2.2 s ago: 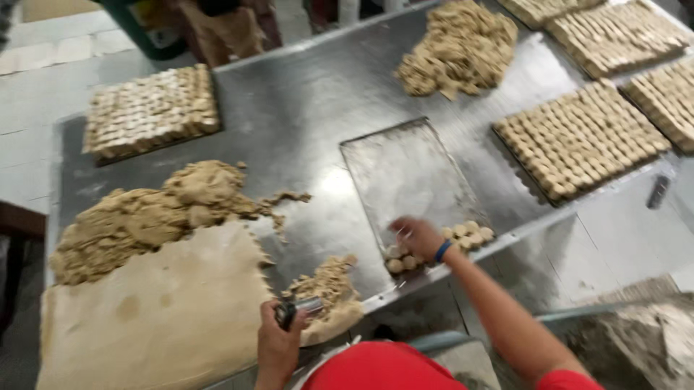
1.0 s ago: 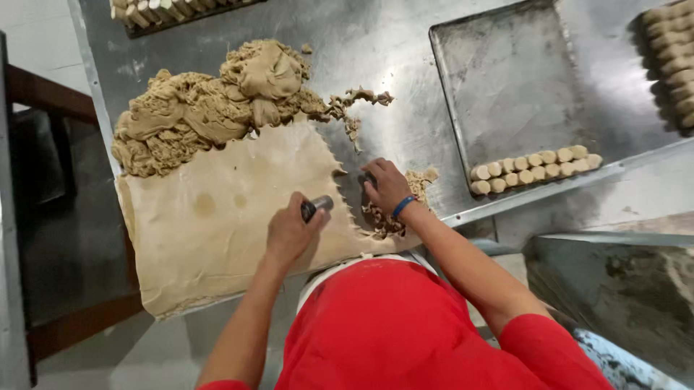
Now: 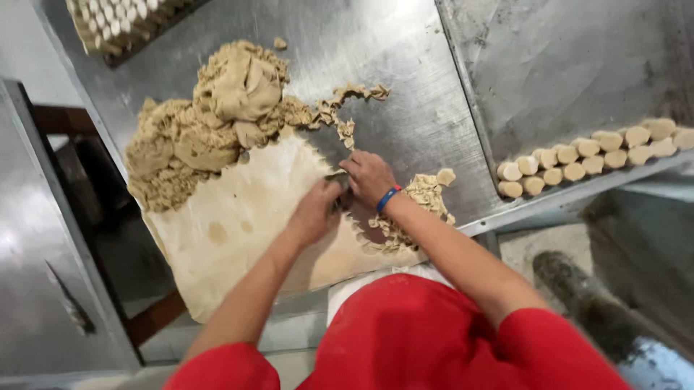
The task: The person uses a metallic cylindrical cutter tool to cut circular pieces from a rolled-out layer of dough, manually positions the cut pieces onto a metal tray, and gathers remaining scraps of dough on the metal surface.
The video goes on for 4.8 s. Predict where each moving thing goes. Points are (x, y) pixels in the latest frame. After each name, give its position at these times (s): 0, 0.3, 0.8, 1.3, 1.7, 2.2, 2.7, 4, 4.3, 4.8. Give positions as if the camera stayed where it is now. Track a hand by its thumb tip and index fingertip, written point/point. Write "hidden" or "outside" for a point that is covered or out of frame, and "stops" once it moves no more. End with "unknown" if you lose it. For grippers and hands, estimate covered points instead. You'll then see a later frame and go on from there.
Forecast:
metal cylindrical cutter with black top: (340, 193) (315, 178) (327, 171) (346, 168) (343, 201) (345, 245) (338, 249) (335, 228) (298, 198) (315, 166)
stack of round dough pieces: hidden hidden hidden hidden (378, 178) (540, 155) outside (685, 116) stops
left hand: (339, 204)/(337, 190) (318, 191)/(303, 181) (330, 181)/(322, 170) (345, 176)/(342, 147) (354, 203)/(333, 178) (358, 255)/(342, 222) (355, 254)/(334, 221) (348, 237)/(317, 224) (306, 202)/(285, 197) (319, 176)/(308, 163)
right hand: (349, 178)/(343, 168) (353, 180)/(342, 165) (340, 182)/(336, 173) (369, 173)/(359, 156) (386, 160)/(373, 159) (524, 154)/(522, 131) (690, 104)/(677, 86) (381, 205)/(372, 191) (366, 175)/(360, 159) (335, 178)/(329, 158)

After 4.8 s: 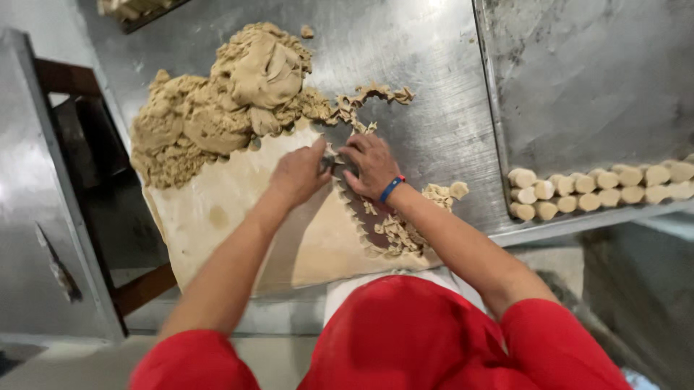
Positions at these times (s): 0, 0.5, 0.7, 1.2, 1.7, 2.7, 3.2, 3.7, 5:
metal cylindrical cutter with black top: (327, 160) (311, 161) (318, 157) (326, 170) (313, 146) (414, 198) (353, 246) (355, 252) (302, 134)
stack of round dough pieces: hidden hidden hidden hidden hidden (431, 188) (598, 163) (580, 158) (588, 168)
left hand: (330, 171)/(321, 156) (318, 177)/(305, 163) (321, 164)/(310, 149) (320, 180)/(321, 163) (315, 156)/(307, 142) (423, 204)/(410, 178) (373, 251)/(358, 225) (365, 251)/(349, 225) (312, 143)/(316, 124)
right hand: (346, 174)/(343, 153) (351, 160)/(343, 132) (344, 165)/(340, 140) (345, 153)/(339, 139) (337, 168)/(328, 153) (435, 159)/(401, 153) (565, 154)/(578, 111) (554, 151)/(555, 137) (329, 146)/(322, 131)

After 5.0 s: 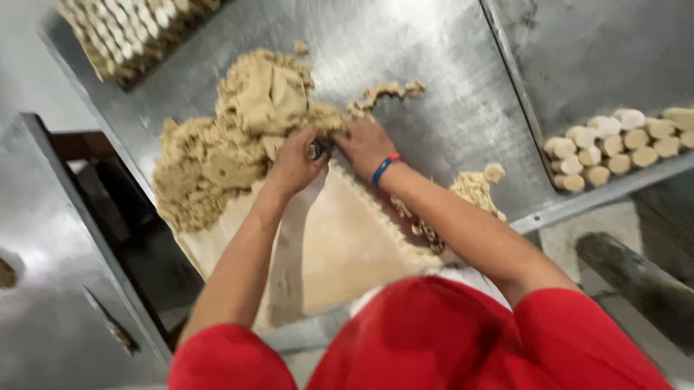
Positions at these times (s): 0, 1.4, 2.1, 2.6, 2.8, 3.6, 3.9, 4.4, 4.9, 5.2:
metal cylindrical cutter with black top: (317, 148) (398, 250) (419, 227) (406, 236) (419, 262) (447, 236) (456, 230) (382, 247) (401, 234) (401, 248)
stack of round dough pieces: hidden hidden hidden (484, 189) (612, 127) (689, 87) stops
left hand: (329, 155)/(329, 135) (403, 254)/(393, 248) (420, 237)/(409, 224) (415, 234)/(394, 217) (415, 249)/(402, 236) (454, 237)/(424, 227) (469, 236)/(442, 221) (389, 254)/(368, 254) (405, 246)/(396, 232) (402, 257)/(391, 246)
right hand: (346, 153)/(335, 140) (409, 245)/(410, 239) (434, 219)/(418, 202) (485, 155)/(466, 155) (569, 124)/(564, 103) (627, 78)/(621, 53) (464, 225)/(440, 201) (410, 233)/(399, 213) (411, 239)/(408, 226) (416, 225)/(402, 214)

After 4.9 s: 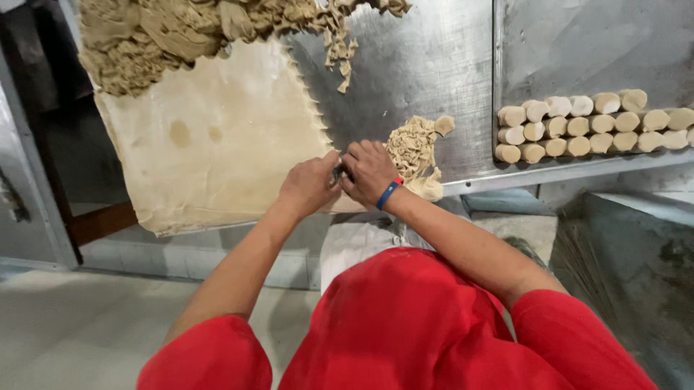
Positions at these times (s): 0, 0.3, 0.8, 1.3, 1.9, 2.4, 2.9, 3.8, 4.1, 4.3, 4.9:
metal cylindrical cutter with black top: (337, 171) (330, 180) (329, 164) (348, 158) (427, 157) (411, 190) (303, 176) (335, 164) (310, 141) (324, 139) (300, 133)
stack of round dough pieces: hidden hidden hidden hidden (533, 125) (672, 89) hidden hidden hidden hidden hidden
left hand: (337, 185)/(333, 168) (328, 190)/(321, 176) (331, 175)/(321, 161) (355, 161)/(347, 139) (442, 156)/(424, 129) (415, 188)/(395, 160) (316, 182)/(290, 174) (330, 176)/(328, 156) (310, 152)/(297, 137) (323, 147)/(313, 133) (305, 148)/(291, 132)
right hand: (346, 180)/(346, 167) (354, 167)/(344, 151) (341, 173)/(342, 162) (380, 157)/(368, 143) (528, 115)/(516, 101) (649, 94)/(651, 71) (591, 72)/(585, 56) (348, 146)/(340, 131) (344, 149)/(337, 129) (335, 151)/(334, 130) (356, 150)/(351, 130)

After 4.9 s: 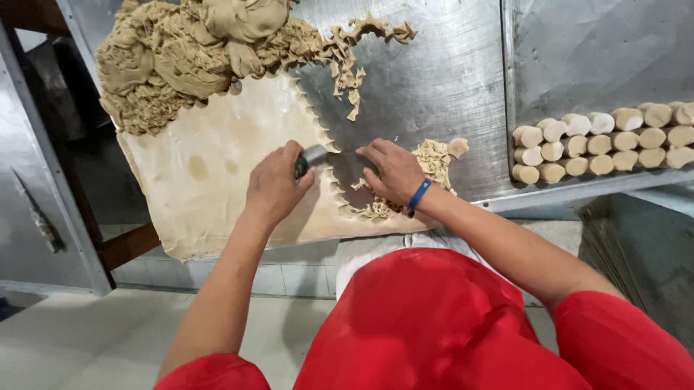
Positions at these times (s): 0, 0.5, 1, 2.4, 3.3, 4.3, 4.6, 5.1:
metal cylindrical cutter with black top: (310, 159) (325, 155) (374, 169) (415, 226) (316, 144) (314, 129) (315, 142) (305, 116)
stack of round dough pieces: hidden hidden hidden (526, 113) (553, 113) stops
left hand: (315, 174)/(301, 160) (329, 160)/(317, 147) (379, 172)/(363, 142) (417, 227)/(394, 200) (315, 152)/(303, 136) (317, 143)/(305, 123) (311, 151)/(309, 133) (309, 125)/(299, 106)
right hand: (365, 172)/(359, 152) (332, 162)/(335, 152) (407, 170)/(388, 154) (517, 111)/(509, 95) (339, 147)/(336, 125) (327, 138)/(326, 121) (330, 122)/(327, 111) (317, 127)/(318, 106)

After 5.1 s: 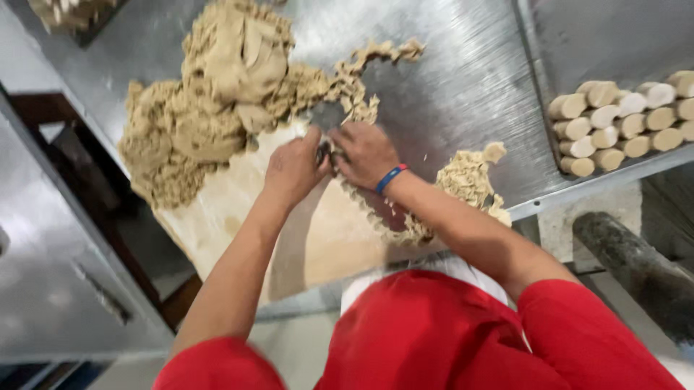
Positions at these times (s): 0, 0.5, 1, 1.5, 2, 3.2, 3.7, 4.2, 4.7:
metal cylindrical cutter with black top: (323, 152) (342, 155) (452, 236) (440, 267) (451, 264) (316, 137) (291, 136) (283, 141) (330, 213)
stack of round dough pieces: hidden hidden (474, 225) outside (691, 60) (687, 54) (687, 54) (687, 54) hidden
floury round dough piece: hidden hidden hidden hidden hidden hidden (314, 136) (321, 142) (383, 151)
left hand: (330, 159)/(315, 144) (346, 163)/(342, 143) (459, 231)/(435, 217) (442, 262)/(413, 238) (456, 264)/(425, 240) (321, 148)/(304, 134) (300, 151)/(280, 138) (292, 152)/(267, 133) (340, 217)/(320, 210)
right hand: (337, 159)/(334, 138) (375, 183)/(372, 154) (461, 152)/(425, 157) (634, 60)/(642, 8) (635, 51)/(627, 20) (345, 159)/(329, 143) (350, 152)/(334, 131) (332, 153)/(328, 130) (386, 161)/(376, 142)

